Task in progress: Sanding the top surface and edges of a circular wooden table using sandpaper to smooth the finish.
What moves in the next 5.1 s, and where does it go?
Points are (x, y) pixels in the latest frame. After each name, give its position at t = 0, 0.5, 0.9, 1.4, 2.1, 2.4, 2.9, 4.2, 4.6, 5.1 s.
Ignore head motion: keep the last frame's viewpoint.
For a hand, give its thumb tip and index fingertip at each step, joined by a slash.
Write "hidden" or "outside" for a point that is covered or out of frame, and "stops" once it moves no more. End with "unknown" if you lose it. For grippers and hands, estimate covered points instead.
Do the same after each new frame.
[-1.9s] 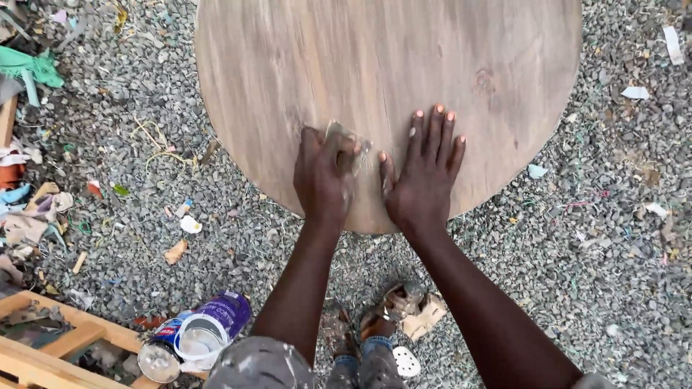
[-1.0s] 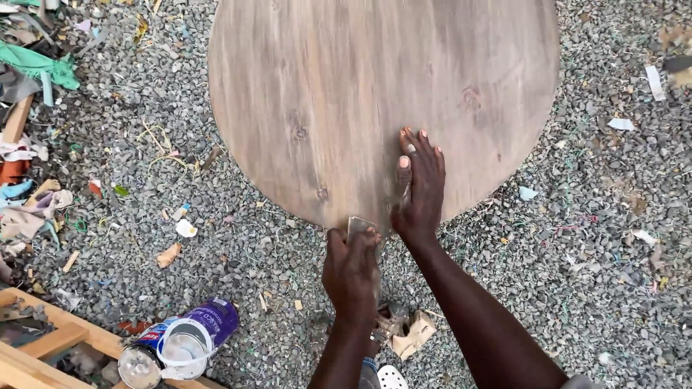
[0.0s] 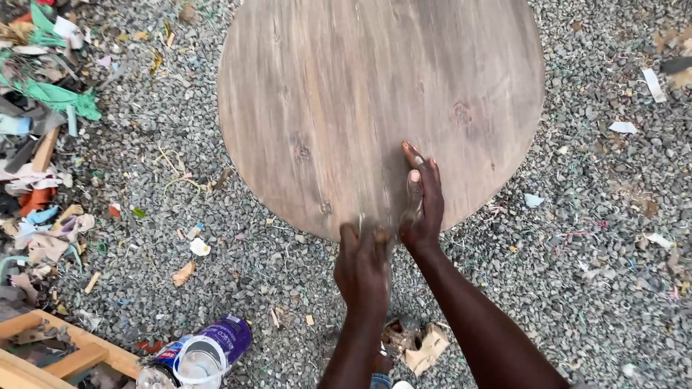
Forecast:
folded piece of sandpaper: (375, 232) (368, 225) (323, 274) (291, 194) (313, 215) (313, 233) (314, 199) (290, 210) (290, 207) (277, 167)
left hand: (381, 225)/(380, 234) (381, 223)/(380, 230) (333, 269)/(325, 269) (297, 195)/(293, 199) (317, 210)/(313, 209) (316, 228)/(316, 225) (323, 199)/(316, 197) (305, 210)/(299, 207) (301, 206)/(297, 211) (287, 176)/(282, 177)
right hand: (413, 172)/(399, 144) (412, 177)/(400, 149) (363, 182)/(375, 148) (318, 192)/(322, 157) (340, 194)/(325, 161) (341, 191)/(326, 163) (343, 194)/(326, 164) (310, 193)/(321, 158) (316, 190)/(321, 162) (311, 199)/(300, 169)

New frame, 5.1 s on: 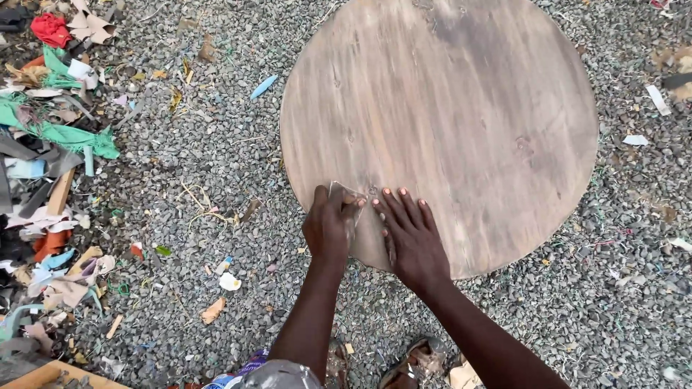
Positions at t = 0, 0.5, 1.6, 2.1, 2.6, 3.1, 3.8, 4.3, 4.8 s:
folded piece of sandpaper: (348, 201) (337, 224) (345, 251) (332, 238) (316, 207) (304, 160) (306, 156) (298, 95) (342, 177)
left hand: (359, 209)/(352, 210) (347, 225)/(339, 222) (353, 245)/(347, 245) (343, 232)/(338, 236) (318, 194)/(314, 197) (312, 153)/(307, 156) (301, 134)/(307, 142) (310, 81)/(301, 85) (349, 170)/(344, 170)
right hand: (385, 231)/(373, 202) (381, 228)/(376, 195) (363, 214)/(358, 185) (360, 215)/(356, 187) (353, 224)/(346, 198) (348, 222)/(343, 195) (349, 226)/(346, 196) (331, 194)/(347, 151) (336, 76)/(343, 48)

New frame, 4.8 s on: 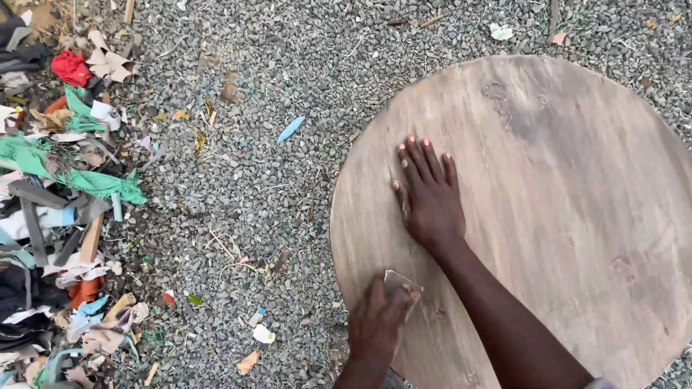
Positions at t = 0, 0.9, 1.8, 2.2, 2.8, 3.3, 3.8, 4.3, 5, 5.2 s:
folded piece of sandpaper: (402, 293) (399, 236) (400, 218) (445, 366) (529, 217) (561, 118) (535, 117) (604, 102) (619, 126) (637, 138)
left hand: (411, 286)/(404, 284) (408, 225)/(399, 225) (412, 214)/(407, 215) (446, 368)/(447, 366) (556, 236)/(530, 211) (576, 113)/(554, 121) (573, 161)/(551, 150) (592, 124)/(594, 129) (638, 106)/(609, 122) (661, 131)/(632, 140)
right hand: (393, 179)/(400, 145) (433, 234)/(438, 196) (446, 228)/(452, 196) (533, 264)/(581, 232) (573, 195)/(617, 153) (597, 159)/(597, 117) (595, 159)/(589, 120) (604, 158)/(591, 126) (662, 119)/(636, 116) (678, 148)/(655, 136)

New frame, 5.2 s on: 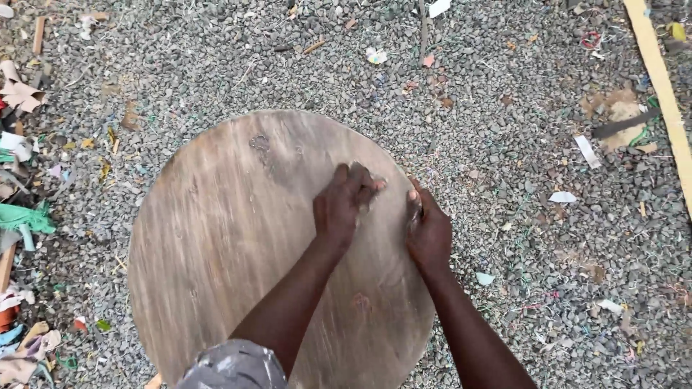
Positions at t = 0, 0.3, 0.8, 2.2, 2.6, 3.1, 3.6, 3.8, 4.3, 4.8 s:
folded piece of sandpaper: (369, 187) (381, 182) (378, 291) (442, 354) outside outside outside outside (53, 367) (87, 186)
left hand: (383, 181)/(369, 188) (390, 167)/(377, 173) (390, 289)/(379, 280) (461, 356)/(439, 350) outside outside outside outside (32, 383)/(68, 354) (80, 202)/(94, 170)
right hand: (411, 193)/(408, 178) (424, 194)/(414, 179) (437, 283)/(433, 256) (484, 372)/(447, 345) outside outside outside outside (72, 386)/(52, 358) (116, 205)/(124, 178)

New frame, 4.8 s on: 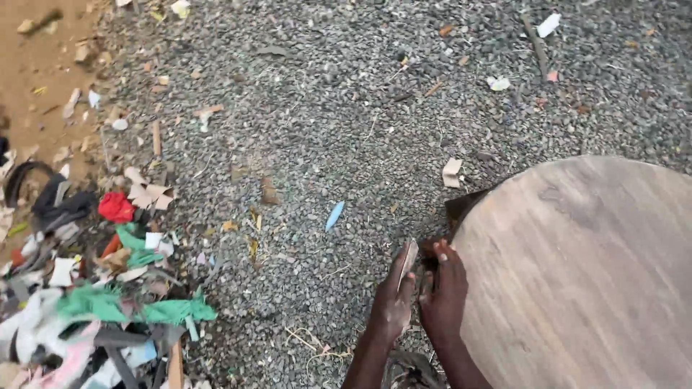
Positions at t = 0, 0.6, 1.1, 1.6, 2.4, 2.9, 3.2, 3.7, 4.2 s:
folded piece of sandpaper: (408, 263) (421, 198) (457, 194) (494, 167) (454, 200) (494, 158) (494, 169) (471, 179) (494, 167)
left hand: (411, 278)/(404, 246) (421, 201)/(438, 187) (457, 199)/(477, 180) (478, 171)/(504, 162) (456, 188)/(480, 178) (481, 161)/(513, 155) (482, 173)/(508, 162) (464, 173)/(494, 164) (481, 168)/(509, 161)
right hand: (428, 274)/(437, 248) (490, 195)/(509, 178) (490, 190)/(508, 175) (494, 180)/(518, 164) (495, 185)/(522, 165) (499, 174)/(521, 161) (505, 184)/(521, 167) (508, 180)/(533, 164) (509, 180)/(533, 163)

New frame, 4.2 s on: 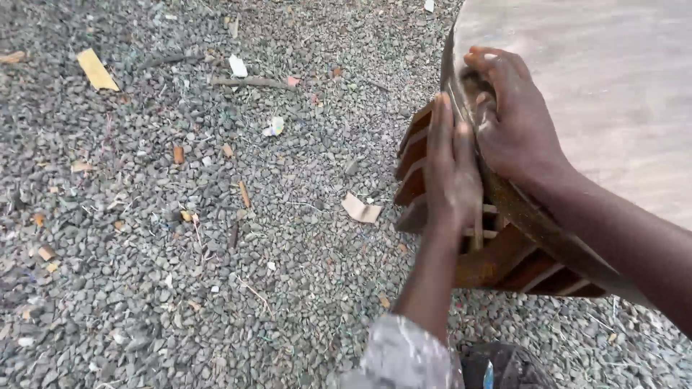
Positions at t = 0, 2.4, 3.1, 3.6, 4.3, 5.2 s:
folded piece of sandpaper: (457, 117) outside outside outside outside outside
left hand: (464, 130)/(445, 100) outside outside outside outside outside

